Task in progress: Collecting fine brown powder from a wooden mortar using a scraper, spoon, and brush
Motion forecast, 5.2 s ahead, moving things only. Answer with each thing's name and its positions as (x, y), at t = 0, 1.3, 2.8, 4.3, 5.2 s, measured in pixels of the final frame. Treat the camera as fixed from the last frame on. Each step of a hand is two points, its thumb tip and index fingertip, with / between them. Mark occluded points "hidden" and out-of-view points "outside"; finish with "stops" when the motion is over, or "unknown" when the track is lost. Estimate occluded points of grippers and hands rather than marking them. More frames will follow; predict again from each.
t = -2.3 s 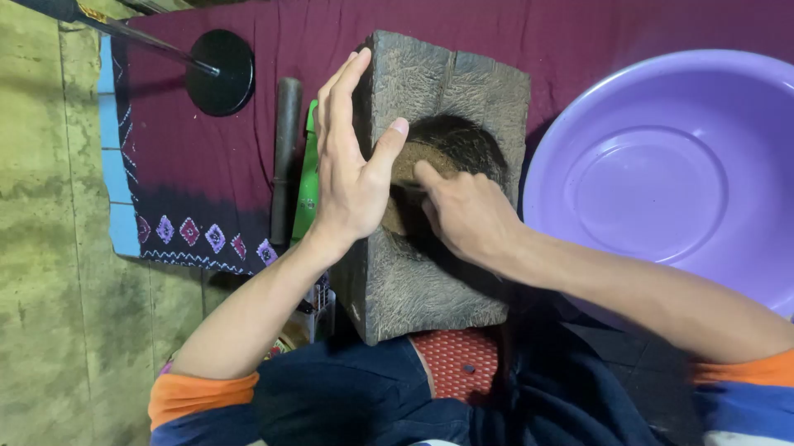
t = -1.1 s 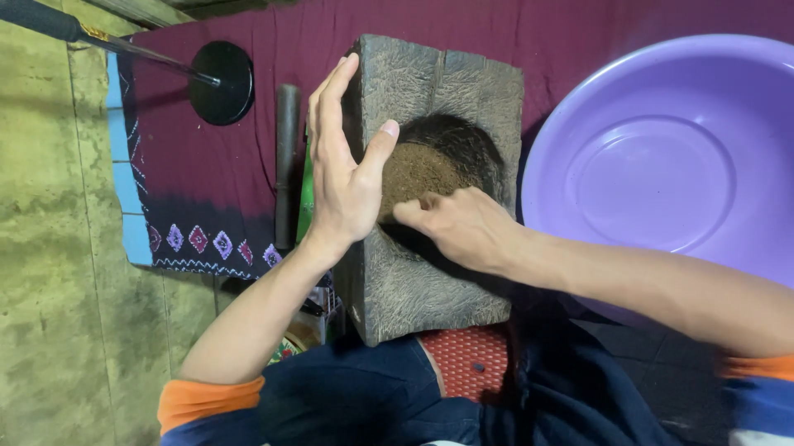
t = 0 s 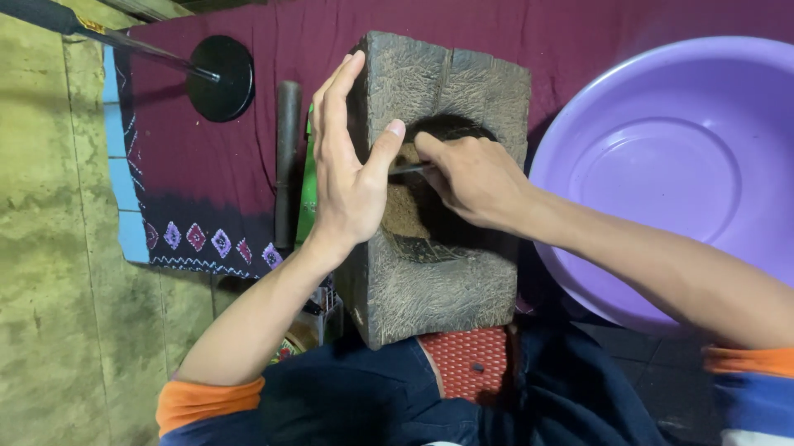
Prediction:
wooden block mortar: (439, 188) (432, 186) (424, 187) (420, 191) (419, 191)
metal spoon: (409, 168) (446, 248) (482, 186) (435, 153) (441, 157)
left hand: (394, 125)/(357, 59) (389, 131)/(355, 66) (389, 133)/(352, 70) stops
right hand: (436, 172)/(434, 163) (461, 274)/(456, 254) (488, 222)/(487, 194) (465, 168)/(452, 147) (459, 181)/(444, 154)

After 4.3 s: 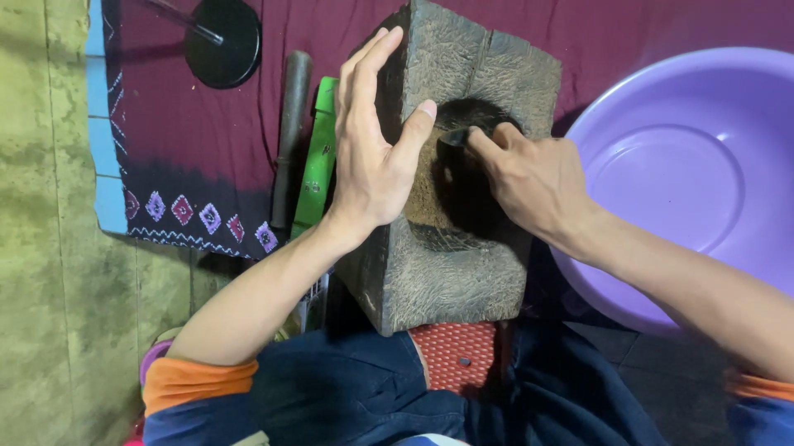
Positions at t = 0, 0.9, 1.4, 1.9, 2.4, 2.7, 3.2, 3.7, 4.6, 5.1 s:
metal spoon: (458, 138) (465, 141) (442, 136) (437, 140) (432, 145) (449, 156) (438, 157) (458, 144) (467, 165) (470, 163)
right hand: (487, 155)/(475, 133) (481, 168)/(469, 139) (466, 143)/(449, 134) (462, 150)/(441, 140) (455, 152)/(439, 144) (479, 176)/(461, 153) (466, 171)/(447, 159) (489, 168)/(473, 143) (501, 175)/(474, 151) (500, 167)/(494, 162)

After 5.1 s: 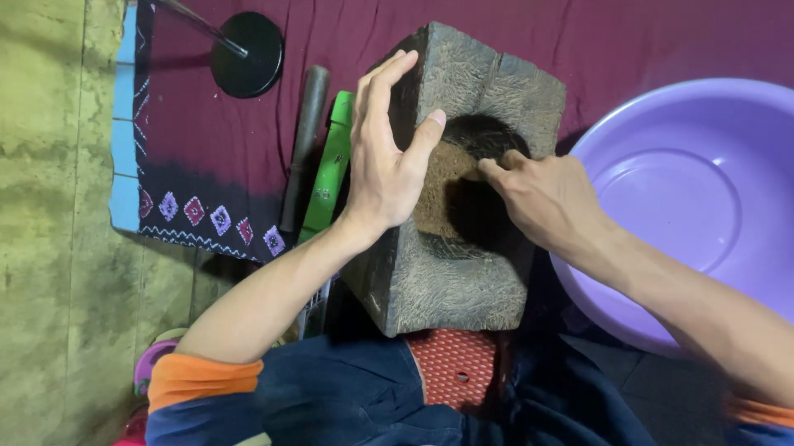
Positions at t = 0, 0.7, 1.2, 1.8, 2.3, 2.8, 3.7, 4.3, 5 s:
metal spoon: (475, 176) (459, 173) (460, 183) (457, 159) (474, 165) (451, 168) (430, 180) (427, 179) (423, 178)
right hand: (504, 181)/(498, 175) (487, 173)/(475, 160) (490, 188)/(479, 174) (490, 169)/(474, 153) (505, 165)/(503, 164) (479, 179)/(482, 165) (463, 198)/(452, 186) (446, 203)/(440, 194) (447, 191)/(446, 184)

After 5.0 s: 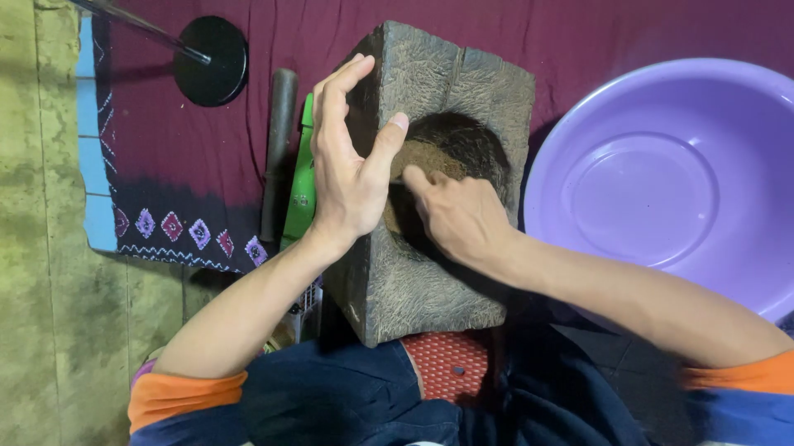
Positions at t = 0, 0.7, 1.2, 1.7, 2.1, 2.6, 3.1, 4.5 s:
metal spoon: (397, 182) (399, 175) (423, 145) (419, 186) (398, 182) (399, 179) (429, 227) (428, 205)
right hand: (422, 194)/(421, 186) (426, 188)/(425, 182) (458, 171)/(451, 148) (459, 193)/(445, 186) (439, 187)/(429, 186) (436, 177)/(427, 171) (463, 211)/(441, 208) (465, 190)/(437, 175)

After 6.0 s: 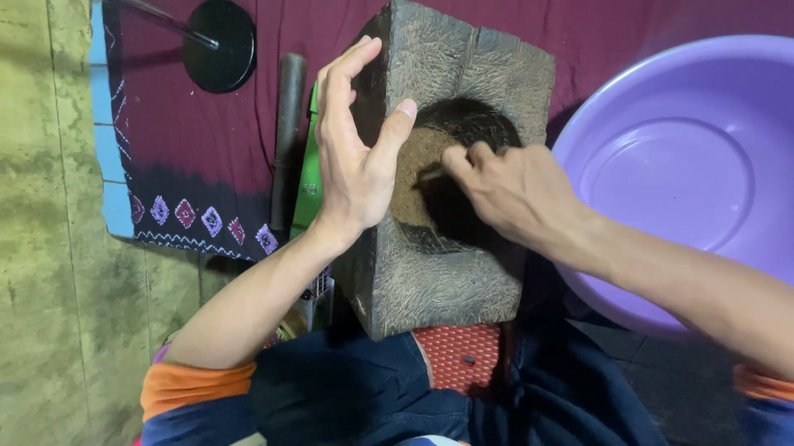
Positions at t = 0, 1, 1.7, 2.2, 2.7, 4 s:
wooden block mortar: (447, 170) (445, 170) (437, 170) (433, 180) (428, 179) (414, 180)
metal spoon: (432, 176) (442, 172) (450, 200) hidden hidden hidden
left hand: (406, 109)/(377, 48) (407, 108)/(377, 48) (402, 106)/(374, 49) (399, 110)/(369, 54) (398, 108)/(369, 54) (396, 112)/(365, 59)
right hand: (475, 170)/(461, 156) (483, 173)/(477, 159) (489, 195)/(476, 188) (466, 140)/(440, 111) (497, 157)/(491, 127) (516, 204)/(509, 201)

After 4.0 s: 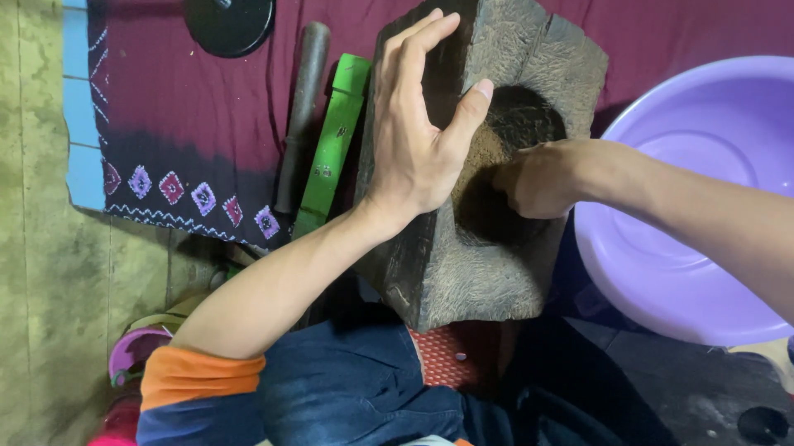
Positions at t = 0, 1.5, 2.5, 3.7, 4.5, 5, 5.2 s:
wooden block mortar: (486, 161) (505, 165) (516, 161) (508, 161) (498, 171) stops
metal spoon: hidden (623, 199) (665, 190) (661, 212) (584, 125) (571, 178) (541, 160)
left hand: (481, 85)/(454, 24) (483, 87)/(456, 28) (487, 85)/(483, 4) (565, 129)/(557, 75) (556, 122)/(547, 82) (554, 126)/(547, 88) (555, 127)/(547, 90)
right hand: (541, 201)/(530, 198) (646, 192)/(618, 177) (728, 197)/(689, 184) (665, 228)/(637, 212) (611, 121)/(594, 112) (547, 157)/(534, 134) (553, 160)/(539, 147)

